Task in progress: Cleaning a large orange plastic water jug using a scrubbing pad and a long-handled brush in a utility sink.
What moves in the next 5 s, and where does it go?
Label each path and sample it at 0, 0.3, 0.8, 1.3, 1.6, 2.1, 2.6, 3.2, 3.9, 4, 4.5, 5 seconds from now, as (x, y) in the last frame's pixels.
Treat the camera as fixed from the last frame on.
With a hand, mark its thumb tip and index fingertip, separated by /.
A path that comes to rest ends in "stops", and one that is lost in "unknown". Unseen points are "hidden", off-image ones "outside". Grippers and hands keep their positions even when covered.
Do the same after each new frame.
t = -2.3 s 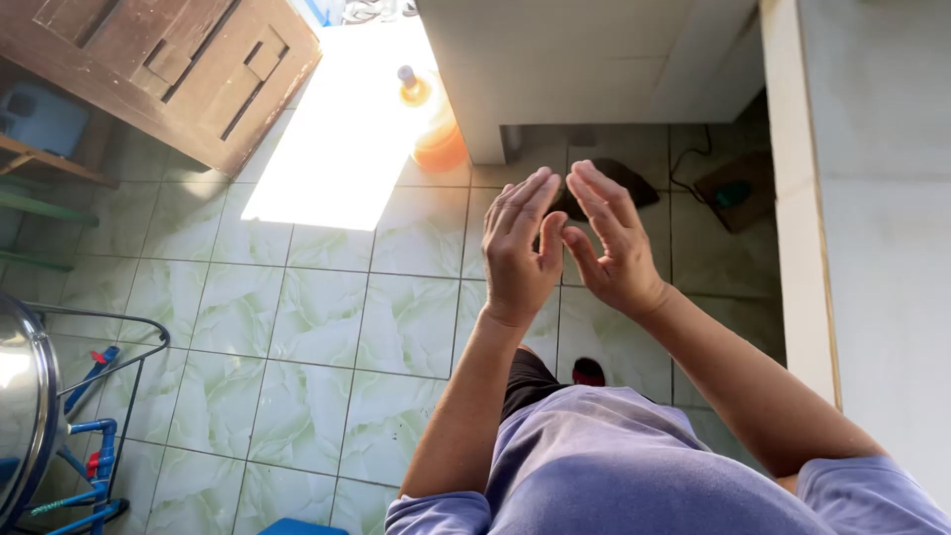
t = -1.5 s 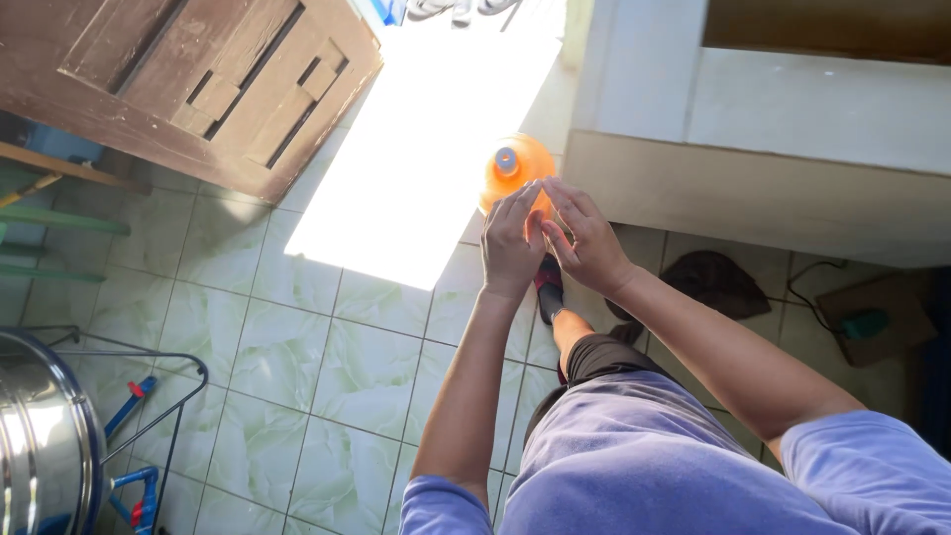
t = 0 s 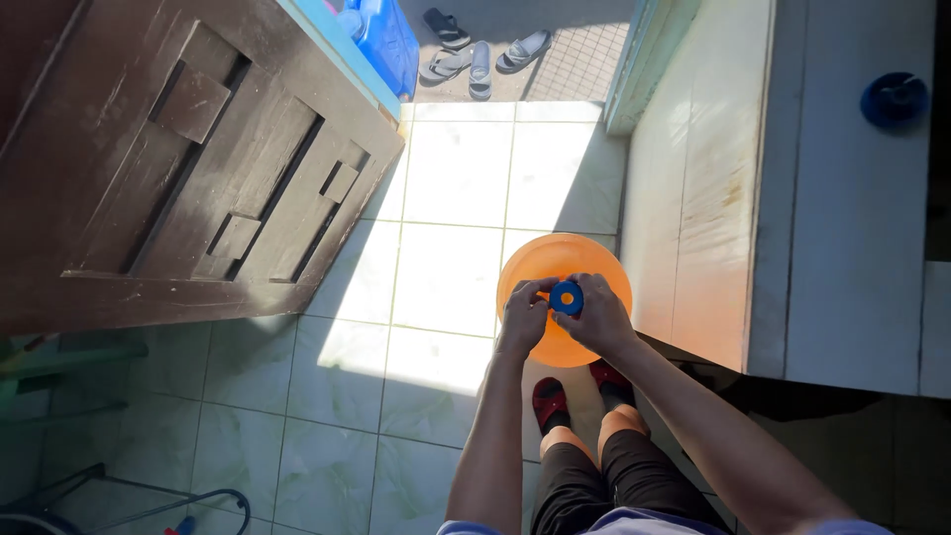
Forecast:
large orange plastic water jug: (565, 297) (560, 235) hidden outside outside outside outside outside outside outside outside outside
blue jug cap: (566, 299) (613, 216) hidden outside outside hidden hidden hidden (759, 98) (765, 98) (857, 86) (857, 86)
left hand: (543, 304)/(554, 281) (625, 277)/(608, 179) unknown
right hand: (557, 314)/(571, 280) (605, 265)/(657, 179) unknown

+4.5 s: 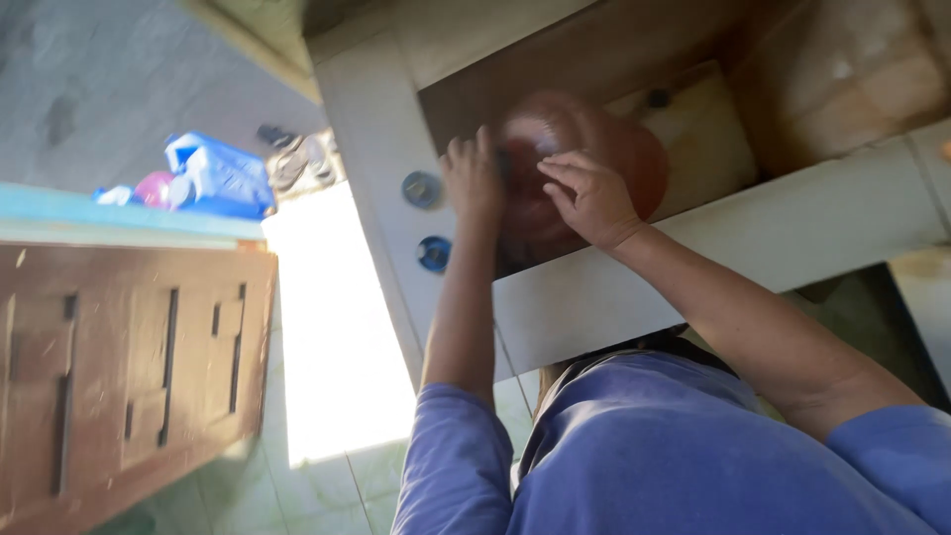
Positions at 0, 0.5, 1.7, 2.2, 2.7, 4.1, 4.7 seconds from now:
large orange plastic water jug: (580, 166) (659, 98) (742, 90) (713, 98) (692, 109) (701, 81) (690, 81)
orange-handled knife: hidden outside (814, 196) (778, 169) (744, 191) (687, 183) (693, 163)
blue plastic neck seal: (606, 128) (726, 91) (750, 78) (702, 95) (680, 103) (665, 109) (664, 106)
left hand: (485, 160)/(481, 127) (698, 104)/(714, 35) (696, 71)/(725, 45) (656, 94)/(685, 69) (649, 97)/(663, 77) (631, 113)/(654, 82) (634, 114)/(655, 79)
right hand: (549, 187)/(540, 167) (883, 87)/(908, 78) (784, 211)/(761, 178) (757, 191)/(729, 161) (727, 200)/(705, 179) (679, 197)/(667, 178) (674, 176)/(690, 158)

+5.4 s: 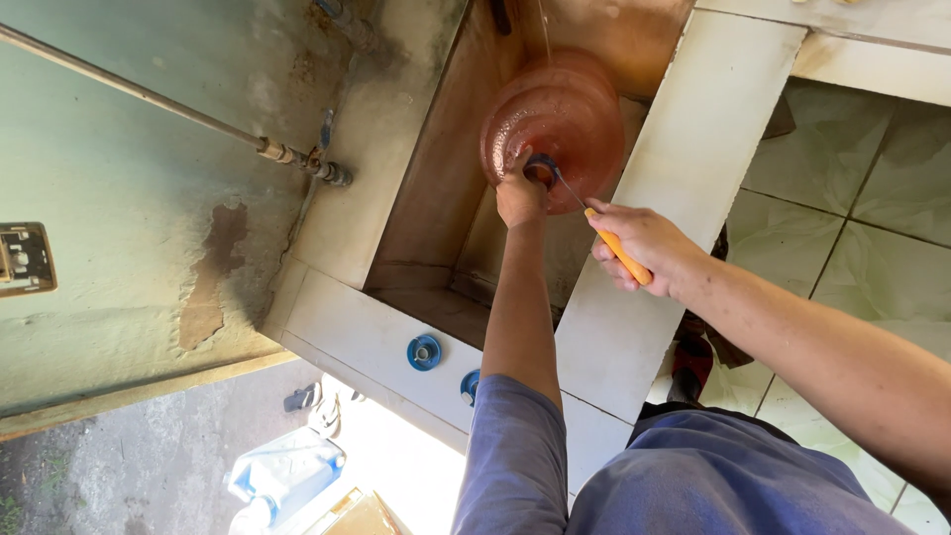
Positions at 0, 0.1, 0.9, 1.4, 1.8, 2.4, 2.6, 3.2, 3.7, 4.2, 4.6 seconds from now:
large orange plastic water jug: (553, 131) (552, 130) (552, 134) (549, 139) (557, 134) (568, 113) (567, 71) outside outside outside (567, 87)
orange-handled knife: (591, 215) (585, 219) (594, 200) (597, 165) (571, 189) (710, 46) (699, 40) (769, 44) stops
blue plastic neck seal: (545, 163) (543, 160) (535, 160) (524, 165) (530, 174) (552, 93) (561, 42) outside hidden hidden hidden
left hand: (535, 186)/(529, 148) (532, 182)/(527, 148) (523, 180)/(519, 151) (516, 188)/(509, 170) (512, 184)/(509, 176) (529, 99)/(529, 99) (534, 48)/(535, 22) outside outside outside (545, 93)/(516, 93)
right hand: (593, 217)/(590, 198) (582, 227)/(582, 202) (588, 204)/(581, 180) (609, 194)/(572, 167) (575, 195)/(562, 178) (696, 111)/(700, 58) (680, 104)/(672, 66) outside outside outside (617, 5)/outside

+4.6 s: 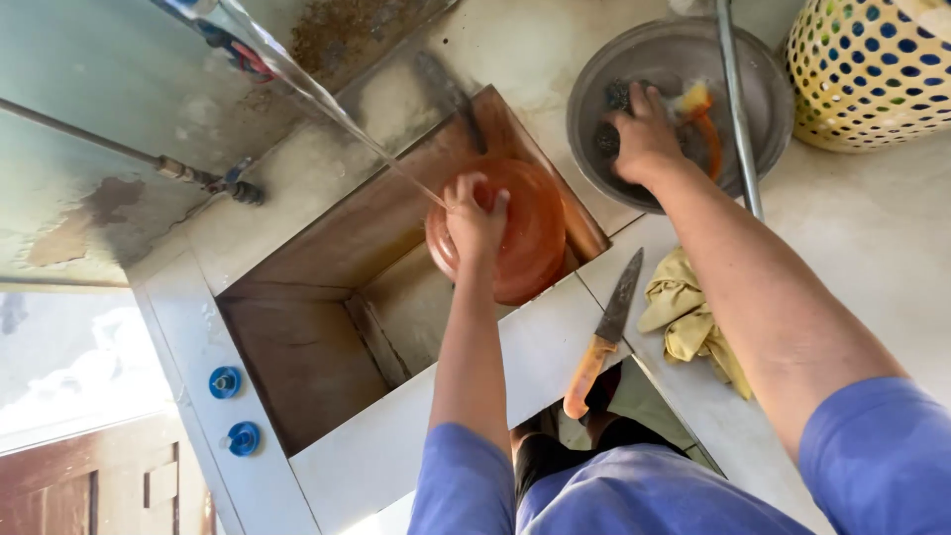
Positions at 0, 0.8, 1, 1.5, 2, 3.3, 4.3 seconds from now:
large orange plastic water jug: (498, 230) (458, 230) (438, 268) (421, 291) (431, 297) (473, 221) (442, 293)
steel wool scrubbing pad: (612, 126) (501, 186) (461, 199) (450, 228) (483, 241) (696, 66) (449, 272)
left hand: (508, 194)/(484, 178) (463, 187)/(439, 186) (450, 247)/(431, 227) (425, 277)/(408, 266) (370, 292)/(368, 301) (532, 188)/(507, 179) (375, 293)/(378, 296)
right hand: (621, 160)/(606, 120) (495, 205)/(491, 156) (466, 218)/(453, 191) (447, 242)/(440, 228) (473, 270)/(465, 241) (683, 23)/(687, 16) (476, 294)/(448, 273)

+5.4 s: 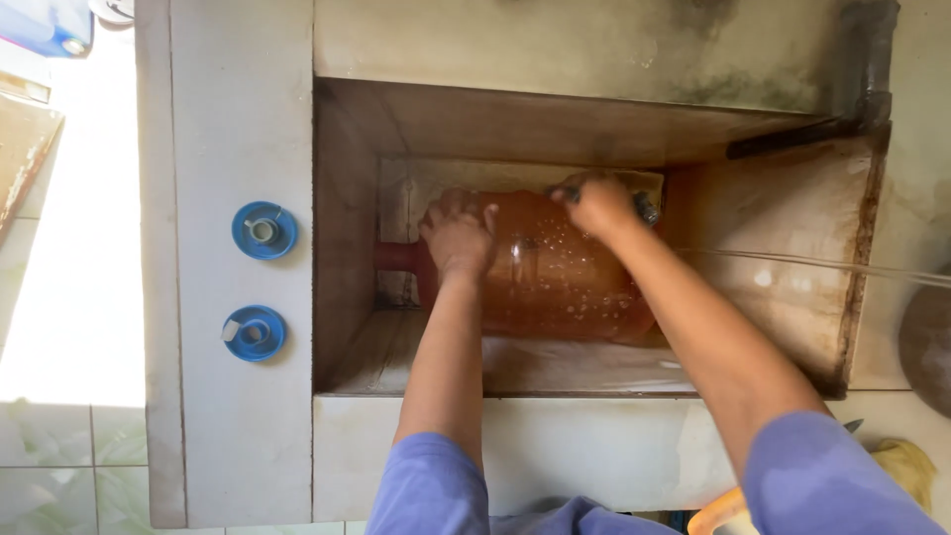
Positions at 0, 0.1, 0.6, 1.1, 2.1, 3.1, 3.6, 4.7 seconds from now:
large orange plastic water jug: (532, 267) (531, 264) (532, 264) (527, 268) (538, 245) (533, 251) (509, 211) (502, 213)
steel wool scrubbing pad: (624, 204) (596, 255) (617, 271) (601, 271) (558, 192) (618, 185) (635, 230) (582, 188)
left hand: (494, 209)/(470, 196) (487, 205)/(471, 194) (533, 235)/(507, 196) (526, 214)/(507, 198) (451, 177)/(427, 168) (462, 183)/(432, 159) (497, 247)/(443, 146) (505, 279)/(515, 178)
right hand: (559, 208)/(558, 203) (536, 282)/(537, 235) (589, 291)/(570, 262) (578, 290)/(564, 255) (498, 215)/(497, 182) (570, 187)/(583, 170) (601, 258)/(636, 197) (578, 206)/(568, 174)

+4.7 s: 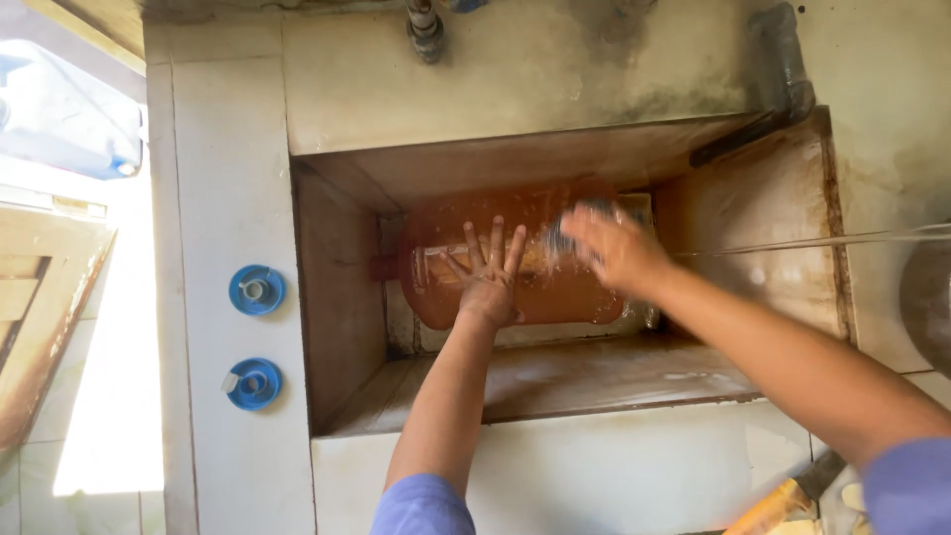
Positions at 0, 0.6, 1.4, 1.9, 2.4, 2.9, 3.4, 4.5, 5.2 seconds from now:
large orange plastic water jug: (513, 260) (528, 274) (536, 275) (561, 285) (563, 284) (538, 258) (535, 260) (575, 285) (554, 239)
steel wool scrubbing pad: (582, 229) (619, 210) (607, 206) (540, 226) (569, 203) (659, 232) (614, 228) (584, 227) (688, 292)
left hand: (522, 321)/(520, 227) (536, 322)/(526, 220) (527, 326)/(531, 224) (493, 239)/(479, 220) (483, 226)/(452, 216) (516, 276)/(440, 201) (519, 290)/(492, 201) (522, 249)/(466, 218) (539, 257)/(451, 213)
right hand: (582, 246)/(568, 218) (619, 209)/(621, 205) (555, 206)/(564, 195) (506, 244)/(504, 233) (522, 214)/(528, 204) (640, 256)/(651, 215) (588, 265)/(580, 230) (554, 259)/(547, 232) (664, 286)/(683, 253)

